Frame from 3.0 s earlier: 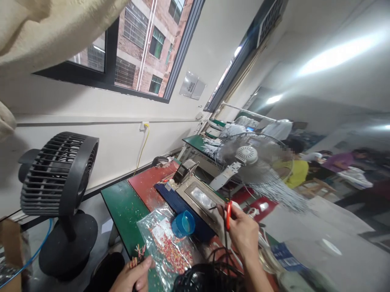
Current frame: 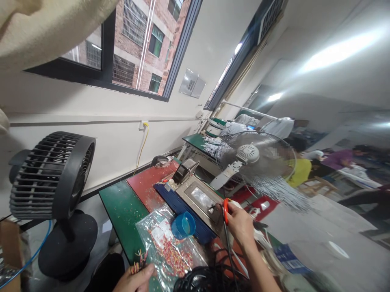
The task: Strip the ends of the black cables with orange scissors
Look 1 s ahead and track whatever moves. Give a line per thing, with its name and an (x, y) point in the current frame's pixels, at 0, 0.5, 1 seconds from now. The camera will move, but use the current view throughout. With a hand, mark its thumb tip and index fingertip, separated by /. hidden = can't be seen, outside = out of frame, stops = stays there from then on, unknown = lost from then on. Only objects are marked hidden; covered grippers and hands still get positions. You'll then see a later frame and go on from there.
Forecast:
orange-handled scissors: (226, 210) (243, 224) (206, 238)
single black cable: (227, 238) (239, 250) (198, 258)
bundle of black cables with stripped ends: (139, 264) (137, 269) (135, 275)
right hand: (219, 204)/(219, 205) (227, 214)/(232, 226) (199, 231)/(200, 237)

